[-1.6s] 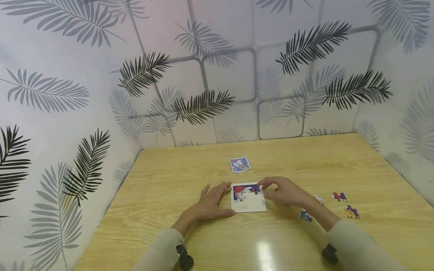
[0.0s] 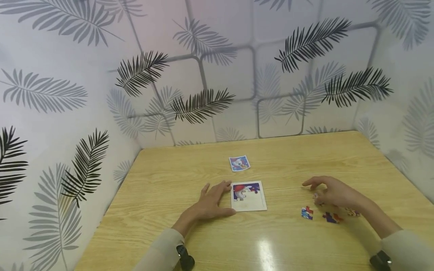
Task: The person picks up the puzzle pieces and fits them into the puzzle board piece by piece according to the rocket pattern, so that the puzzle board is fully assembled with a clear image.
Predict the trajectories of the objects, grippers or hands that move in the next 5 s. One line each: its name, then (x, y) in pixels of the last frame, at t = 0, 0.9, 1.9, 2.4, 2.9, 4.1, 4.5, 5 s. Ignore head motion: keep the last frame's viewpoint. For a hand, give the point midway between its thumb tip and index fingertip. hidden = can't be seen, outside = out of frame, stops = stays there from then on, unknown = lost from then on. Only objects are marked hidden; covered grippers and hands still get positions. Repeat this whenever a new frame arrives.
white puzzle piece with black spot: (317, 197) (318, 199) (287, 189) (269, 189) (257, 189) (247, 196) stops
right hand: (303, 188) (308, 193) (282, 184) (265, 185) (255, 184) (245, 192) stops

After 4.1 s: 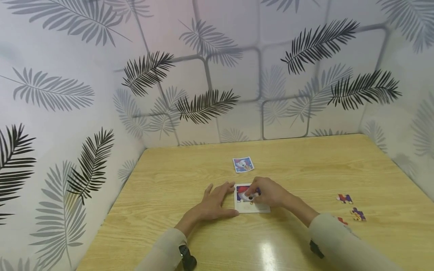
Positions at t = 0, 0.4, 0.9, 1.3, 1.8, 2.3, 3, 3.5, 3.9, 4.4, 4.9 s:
red, purple and white puzzle piece: (344, 199) (344, 199) (344, 199) (344, 199) (344, 199) (344, 199) (344, 199) (344, 199) (344, 199) (344, 197) (332, 194)
right hand: (248, 194) (249, 195) (250, 193) (255, 190) (269, 187) (285, 187) (320, 187) (337, 189) (336, 192) (333, 193) (322, 188)

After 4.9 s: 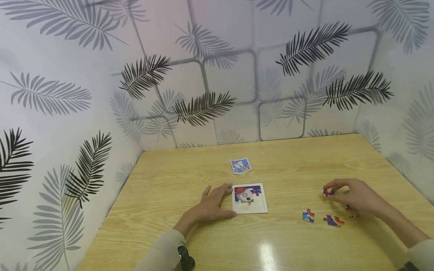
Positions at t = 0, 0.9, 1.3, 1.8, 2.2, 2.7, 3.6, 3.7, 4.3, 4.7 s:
red, purple and white puzzle piece: (328, 193) (296, 190) (284, 190) (268, 190) (261, 193) (257, 195) stops
right hand: (318, 188) (290, 186) (280, 187) (265, 187) (259, 189) (255, 192) (254, 193) (254, 193) (265, 190) (271, 191)

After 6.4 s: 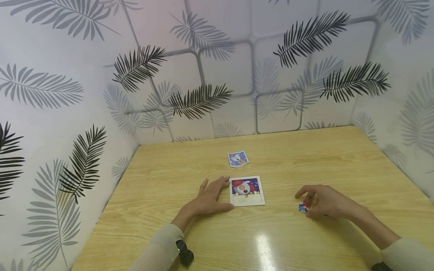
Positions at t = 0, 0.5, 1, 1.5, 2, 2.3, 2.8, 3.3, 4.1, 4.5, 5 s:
blue and red puzzle piece: (304, 207) (299, 202) (289, 197) (266, 192) (253, 195) (246, 197) (239, 199) stops
right hand: (295, 201) (292, 198) (283, 192) (263, 188) (252, 190) (245, 192) (238, 194) (237, 196) (236, 196) (235, 194) (242, 191)

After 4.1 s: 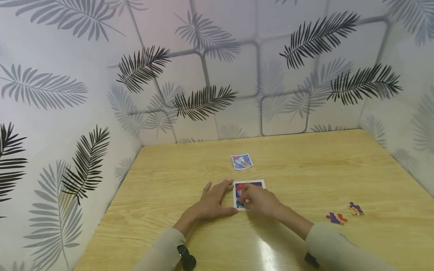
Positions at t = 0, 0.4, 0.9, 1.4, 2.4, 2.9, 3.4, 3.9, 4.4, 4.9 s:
purple and orange puzzle piece: (336, 218) (336, 218) (336, 218) (336, 218) (336, 218) (336, 218) (336, 218) (336, 213) (323, 204) (300, 198)
right hand: (240, 199) (239, 197) (246, 195) (266, 190) (310, 195) (321, 205) (328, 209) (325, 206) (313, 198) (294, 195)

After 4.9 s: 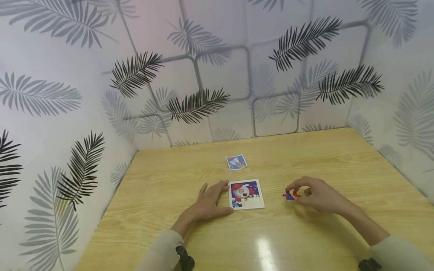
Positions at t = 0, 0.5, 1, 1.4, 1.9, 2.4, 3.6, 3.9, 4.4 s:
purple and orange puzzle piece: (292, 195) (269, 193) (256, 195) (251, 199) (248, 201) stops
right hand: (286, 192) (266, 189) (255, 191) (249, 195) (245, 198) (244, 198) (247, 200) (247, 200) (254, 192)

